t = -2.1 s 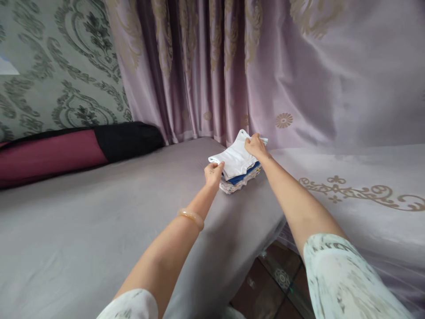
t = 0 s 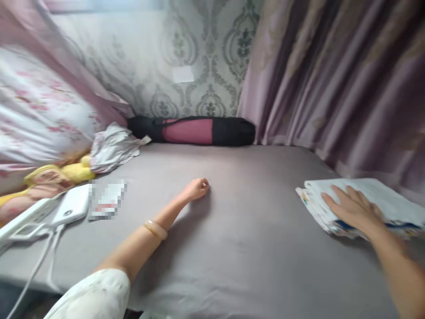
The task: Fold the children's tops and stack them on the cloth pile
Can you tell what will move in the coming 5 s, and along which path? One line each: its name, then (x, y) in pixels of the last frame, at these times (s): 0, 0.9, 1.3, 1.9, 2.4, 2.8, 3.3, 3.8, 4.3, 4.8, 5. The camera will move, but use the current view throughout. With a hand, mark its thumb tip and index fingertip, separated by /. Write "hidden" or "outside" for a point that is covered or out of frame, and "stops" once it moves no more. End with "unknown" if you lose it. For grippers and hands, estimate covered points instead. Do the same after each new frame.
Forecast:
pale pink long-sleeved children's top: (120, 144) (120, 144) (120, 144) (116, 142) (116, 144) (130, 140) (149, 161) (172, 174) (213, 187) (198, 184) (202, 180)
left hand: (206, 187)/(209, 188) (162, 176)/(163, 178) (111, 165)/(114, 160) (106, 165)/(107, 159) (109, 145)/(106, 144) (126, 129)/(124, 131) (170, 150)/(170, 153) (179, 162)/(181, 162) (199, 176)/(202, 172) (196, 168)/(200, 170) (184, 165)/(187, 165)
right hand: (324, 196)/(331, 189) (199, 190)/(203, 182) (200, 190)/(203, 182) (200, 190)/(203, 182) (200, 190)/(203, 183) (200, 190)/(202, 183) (197, 180)/(199, 170) (209, 166)/(210, 170) (228, 178)/(234, 184) (205, 177)/(205, 177) (215, 170)/(217, 172)

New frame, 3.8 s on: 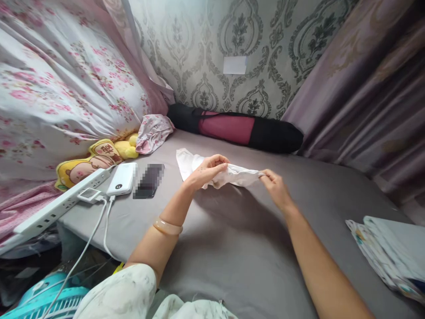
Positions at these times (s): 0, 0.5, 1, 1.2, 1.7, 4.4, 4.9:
pale pink long-sleeved children's top: (216, 174) (256, 198) (241, 191) (244, 187) (245, 187) (257, 147) (269, 140)
left hand: (231, 166)/(230, 165) (246, 184)/(248, 180) (244, 175)/(245, 177) (231, 168)/(231, 168) (232, 180)/(230, 179) unknown
right hand: (257, 175)/(255, 179) (276, 193)/(281, 201) (251, 186)/(247, 185) (261, 179)/(260, 182) (265, 180)/(263, 183) (334, 112)/(326, 117) (326, 119)/(320, 120)

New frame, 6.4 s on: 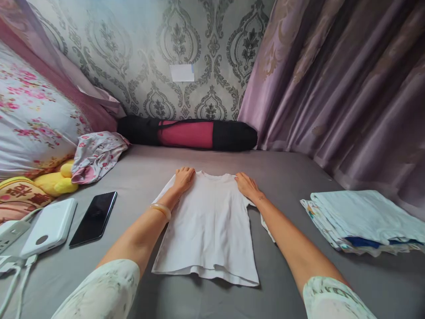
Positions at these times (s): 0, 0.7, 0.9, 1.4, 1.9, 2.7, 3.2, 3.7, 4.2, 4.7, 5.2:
pale pink long-sleeved children's top: (211, 223) (210, 207) (210, 207) (211, 206) (212, 204) stops
left hand: (193, 173)/(195, 174) (195, 165)/(195, 167) (201, 165)/(195, 166) (209, 166)/(207, 162) (238, 180)/(239, 177) (241, 182)/(240, 175) stops
right hand: (236, 178)/(235, 179) (232, 169)/(232, 170) (226, 168)/(228, 167) (256, 178)/(259, 185) (257, 204)/(258, 198) (287, 193)/(280, 189) (280, 184)/(282, 185) (287, 189)/(286, 186) (251, 178)/(250, 174) (251, 185)/(256, 179) (271, 189)/(275, 185)

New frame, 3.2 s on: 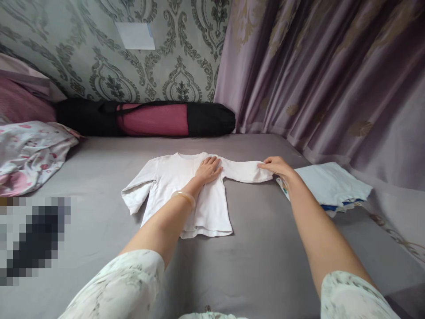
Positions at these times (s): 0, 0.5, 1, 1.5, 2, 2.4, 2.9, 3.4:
left hand: (222, 168)/(220, 160) (223, 168)/(220, 159) (223, 169)/(219, 159) (224, 170)/(220, 160) (224, 169)/(219, 159) (199, 188)/(199, 183) (130, 191)/(129, 189) (140, 195)/(131, 199)
right hand: (258, 166)/(260, 166) (264, 169)/(264, 166) (231, 163)/(230, 159) (231, 170)/(236, 163) (250, 172)/(254, 166) (208, 164)/(211, 157) (203, 162)/(207, 153) (164, 164)/(168, 157)

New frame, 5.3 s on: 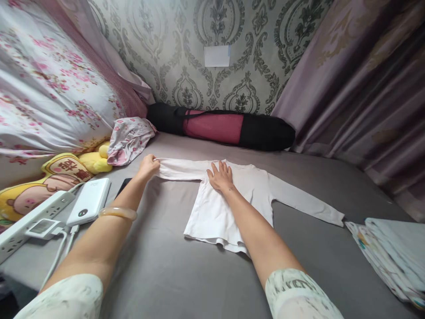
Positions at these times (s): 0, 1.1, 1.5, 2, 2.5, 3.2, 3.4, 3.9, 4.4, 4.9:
left hand: (159, 162)/(159, 161) (203, 169)/(210, 165) (216, 174)/(216, 166) (200, 186)/(195, 186) (201, 228)/(189, 229) (191, 231)/(201, 219) (192, 223)/(195, 222) (181, 221)/(194, 220) (179, 223)/(186, 231) (271, 251)/(263, 248)
right hand: (208, 170)/(213, 163) (246, 172)/(251, 166) (249, 177)/(252, 168) (272, 194)/(268, 190) (273, 268)/(268, 257) (283, 256)/(263, 242) (284, 250)/(266, 246) (286, 253)/(266, 248) (291, 261)/(274, 266) (278, 201)/(270, 196)

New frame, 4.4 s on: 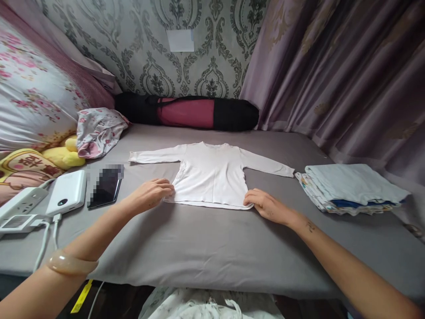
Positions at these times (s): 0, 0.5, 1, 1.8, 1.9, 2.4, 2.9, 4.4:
left hand: (165, 194)/(172, 201) (242, 200)/(237, 201) (249, 205)/(245, 207) (220, 177)/(222, 178) (213, 176)/(213, 170) (193, 183)/(195, 169) (207, 201)/(206, 201) (203, 188)/(205, 174)
right hand: (256, 203)/(245, 209) (248, 167)/(242, 165) (247, 165)/(245, 167) (223, 161)/(223, 156) (220, 164)/(223, 157) (227, 203)/(218, 190) (228, 207)/(226, 207) (217, 198)/(211, 186)

